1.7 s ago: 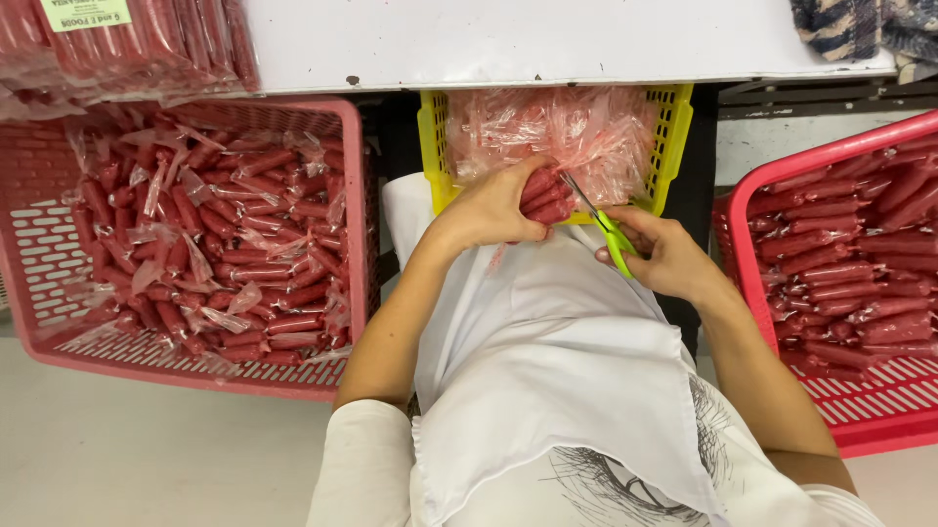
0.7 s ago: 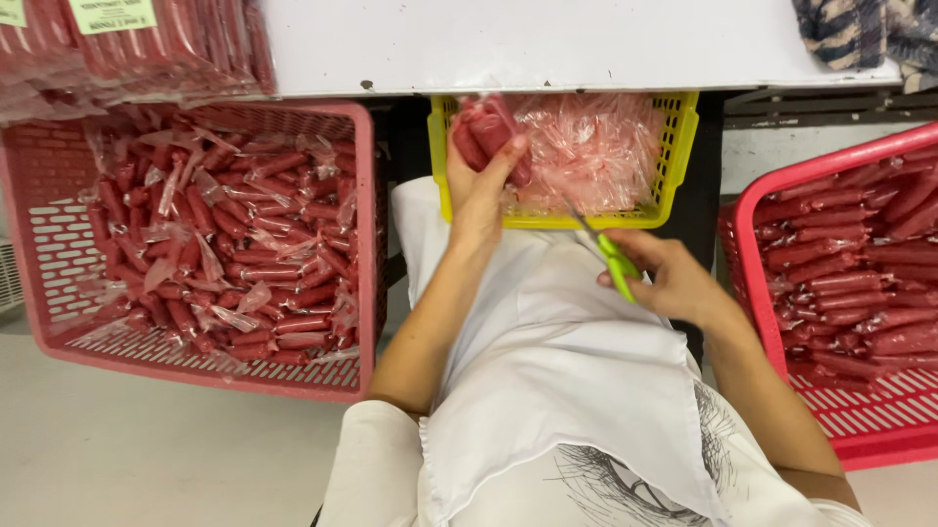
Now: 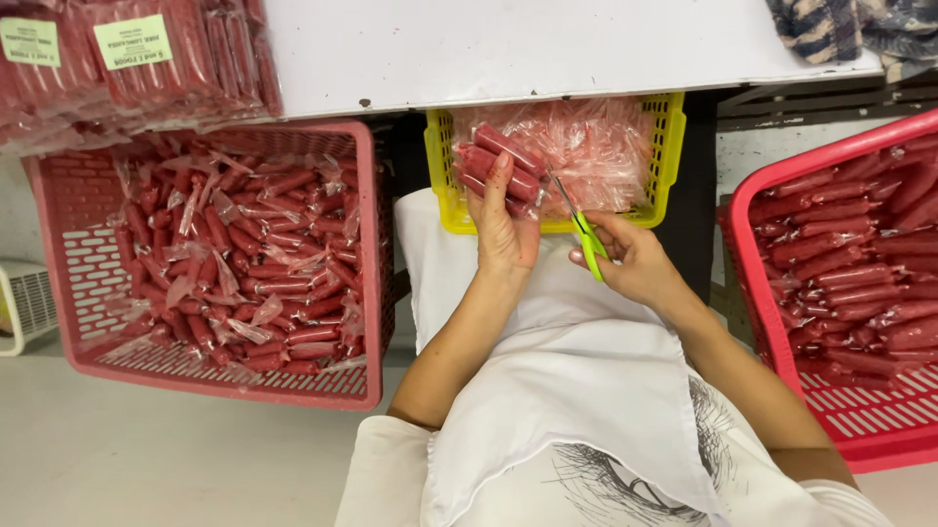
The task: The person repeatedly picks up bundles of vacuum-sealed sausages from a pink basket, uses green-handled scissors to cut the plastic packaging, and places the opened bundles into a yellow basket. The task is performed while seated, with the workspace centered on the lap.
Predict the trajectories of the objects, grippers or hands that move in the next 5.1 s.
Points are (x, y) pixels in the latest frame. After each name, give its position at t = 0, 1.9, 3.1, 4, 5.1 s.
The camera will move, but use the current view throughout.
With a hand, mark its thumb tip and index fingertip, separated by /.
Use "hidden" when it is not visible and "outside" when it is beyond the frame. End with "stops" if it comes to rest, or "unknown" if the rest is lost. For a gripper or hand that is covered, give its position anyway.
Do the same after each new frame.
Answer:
green-handled scissors: (582, 227) (703, 152) (624, 165) (609, 176) (608, 188)
bunch of red wrapped sausages: hidden hidden hidden (292, 251) (298, 229)
left hand: (508, 150)/(482, 142) (270, 283)/(281, 274) (352, 319)/(349, 288) (311, 255)/(305, 271) (321, 252)/(314, 234)
right hand: (574, 258)/(578, 215) (685, 121)/(668, 128) (623, 186)/(624, 154) (616, 199)/(612, 159) (617, 211)/(611, 169)

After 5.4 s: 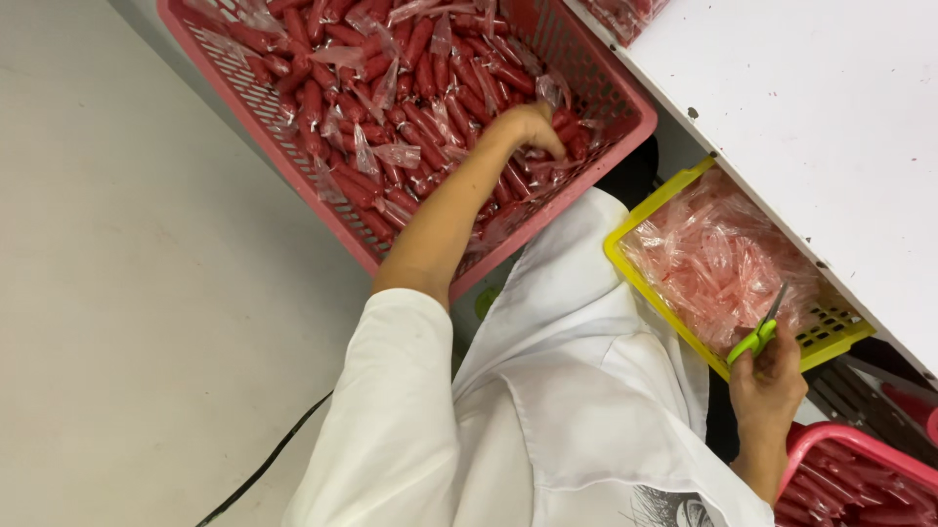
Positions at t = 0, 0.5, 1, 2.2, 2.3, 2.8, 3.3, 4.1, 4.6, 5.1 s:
green-handled scissors: (762, 331) (746, 318) (741, 328) (743, 362) (734, 363) (708, 369) (704, 373) (707, 368) (699, 372) (694, 377)
bunch of red wrapped sausages: (564, 132) (537, 109) (536, 149) (728, 288) (736, 298) (741, 309) (733, 313) (703, 333) (704, 333) (694, 329)
left hand: (563, 166)/(551, 131) (515, 148)/(535, 125) (508, 192)/(539, 157) (726, 331)/(750, 270) (731, 339)/(760, 279) (737, 344)/(772, 299) (720, 343)/(758, 312) (681, 358)/(716, 340) (684, 352)/(746, 324) (674, 342)/(735, 324)
right hand: (747, 351)/(777, 323) (733, 346)/(754, 312) (730, 355)/(752, 320) (722, 392)/(756, 349) (720, 394)/(750, 354) (691, 392)/(714, 355) (691, 397)/(711, 358) (692, 394)/(714, 356) (687, 399)/(705, 362) (681, 398)/(698, 363)

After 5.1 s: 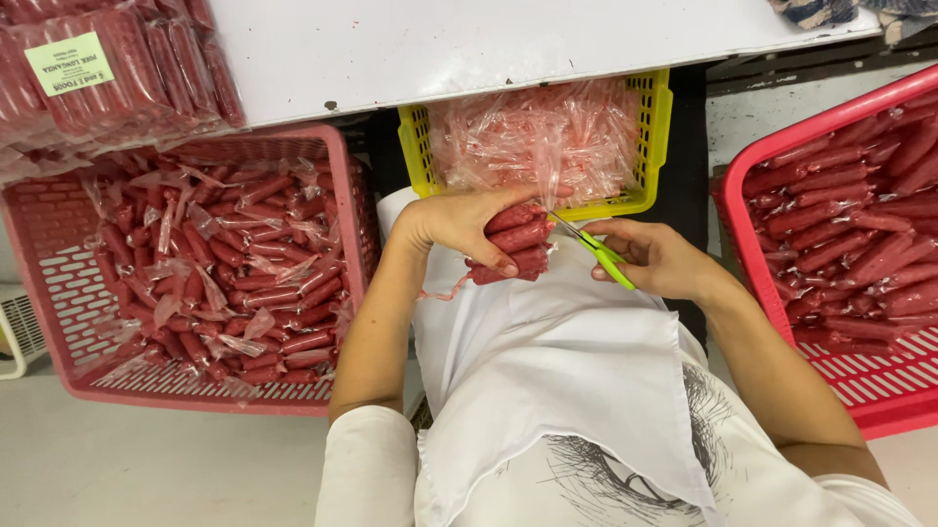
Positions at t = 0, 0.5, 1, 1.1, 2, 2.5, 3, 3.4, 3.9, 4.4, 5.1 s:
green-handled scissors: (592, 247) (605, 212) (584, 209) (589, 209) (586, 219) (683, 184) (760, 144) outside (662, 172) (506, 125) (542, 145)
bunch of red wrapped sausages: (514, 242) (496, 147) (496, 150) (491, 151) (496, 144) (583, 124) (715, 152) (914, 277) hidden hidden hidden
small pink plastic scrap: hidden hidden hidden (535, 60) (468, 7) outside outside hidden hidden hidden hidden
left hand: (502, 274)/(548, 196) (502, 135)/(499, 137) (508, 134)/(482, 133) (502, 133)/(477, 134) (511, 128)/(480, 132) (619, 124)/(552, 84) (743, 188)/(725, 83) (487, 9)/outside (437, 168)/(444, 158) (210, 267)/(202, 249) (338, 223)/(346, 203)
right hand: (599, 275)/(585, 232) (611, 252)/(604, 200) (581, 240)/(582, 193) (585, 244)/(582, 201) (584, 250)/(576, 213) (638, 194)/(685, 147) (756, 156)/(751, 108) outside (648, 168)/(656, 160) (511, 146)/(504, 103) (570, 159)/(543, 130)

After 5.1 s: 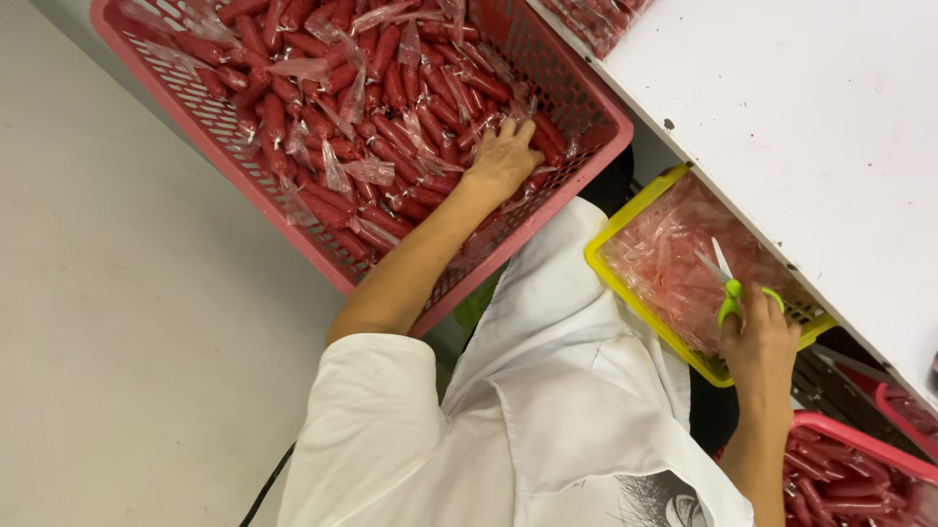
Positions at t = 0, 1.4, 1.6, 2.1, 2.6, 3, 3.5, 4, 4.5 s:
green-handled scissors: (731, 288) (700, 296) (699, 293) (703, 303) (715, 315) (692, 298) (677, 294) (688, 293) (713, 373)
bunch of red wrapped sausages: hidden (533, 133) (545, 145) (532, 137) (537, 149) (536, 156) (527, 161) (534, 133) (735, 221)
left hand: (521, 173)/(538, 166) (530, 168)/(536, 136) (536, 181)/(544, 135) (548, 165)/(525, 136) (542, 166)/(536, 147) (548, 176)/(549, 144) (537, 179)/(546, 154) (527, 130)/(560, 112) (730, 198)/(760, 179)
right hand: (740, 315)/(747, 283) (707, 325)/(709, 288) (705, 322)/(707, 286) (708, 332)/(712, 296) (715, 344)/(725, 308) (695, 328)/(699, 289) (679, 323)/(681, 284) (682, 324)/(691, 281) (689, 397)/(720, 353)

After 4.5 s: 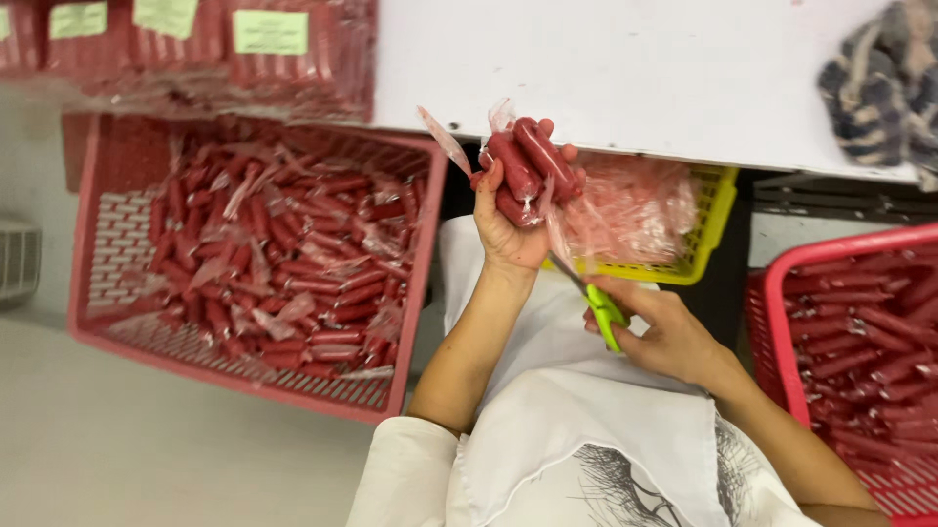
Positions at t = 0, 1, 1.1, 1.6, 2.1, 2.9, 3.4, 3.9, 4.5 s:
green-handled scissors: (596, 300) (620, 253) (618, 251) (626, 243) (623, 259) (631, 245) (634, 245) (630, 243) (626, 252)
bunch of red wrapped sausages: (526, 170) (599, 152) (596, 153) (602, 149) (601, 142) (597, 147) (593, 152) (591, 157) (582, 156)
left hand: (499, 161)/(522, 125) (576, 139)/(585, 115) (575, 137)/(584, 113) (589, 137)/(593, 118) (588, 129)/(587, 112) (574, 132)/(580, 118) (570, 139)/(577, 125) (569, 144)/(575, 129) (558, 147)/(567, 126)
right hand: (597, 331)/(584, 281) (610, 290)/(615, 244) (607, 286)/(613, 239) (609, 265)/(626, 224) (610, 287)/(625, 243) (615, 274)/(623, 237) (623, 275)/(624, 239) (618, 273)/(619, 243) (617, 283)/(616, 253)

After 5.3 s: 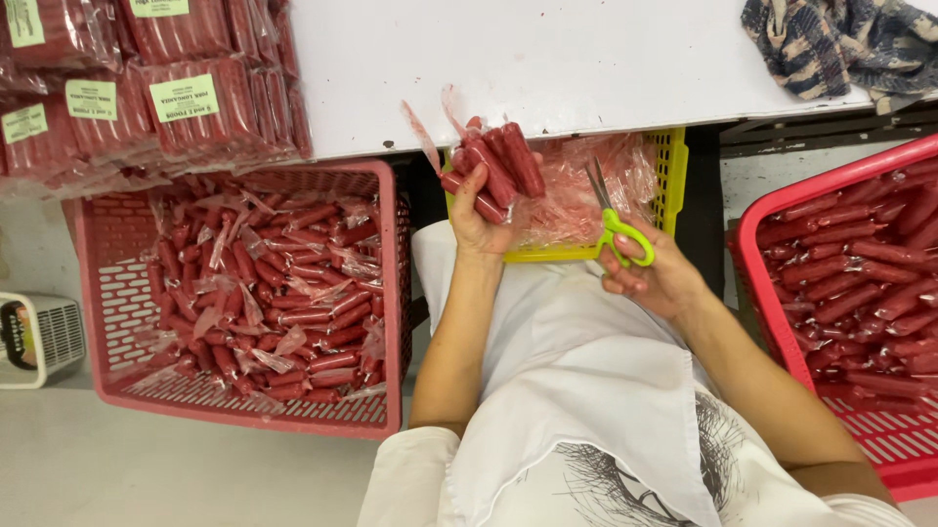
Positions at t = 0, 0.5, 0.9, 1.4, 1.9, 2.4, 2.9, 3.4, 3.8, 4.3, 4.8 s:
green-handled scissors: (611, 220) (614, 248) (617, 252) (619, 265) (631, 251) (625, 243) (618, 256) (642, 236) (767, 202) outside (824, 184)
bunch of red wrapped sausages: (492, 167) (516, 229) (528, 234) (538, 237) (552, 242) (570, 254) (552, 253) (553, 252) (704, 212) (937, 282) hidden
left hand: (480, 158)/(478, 133) (517, 239)/(526, 155) (534, 243)/(558, 183) (548, 243)/(570, 205) (566, 253)/(583, 228) (584, 273)/(609, 241) (563, 271)/(595, 235) (555, 254)/(577, 229) (770, 212)/(727, 168) (833, 216)/(841, 198) (372, 197)/(369, 186)
right hand: (612, 239)/(599, 213) (632, 275)/(614, 233) (627, 283)/(611, 239) (625, 296)/(610, 253) (637, 282)/(623, 237) (631, 271)/(620, 231) (639, 287)/(614, 243) (636, 266)/(638, 226) (756, 212)/(752, 181) outside (820, 174)/(816, 175)

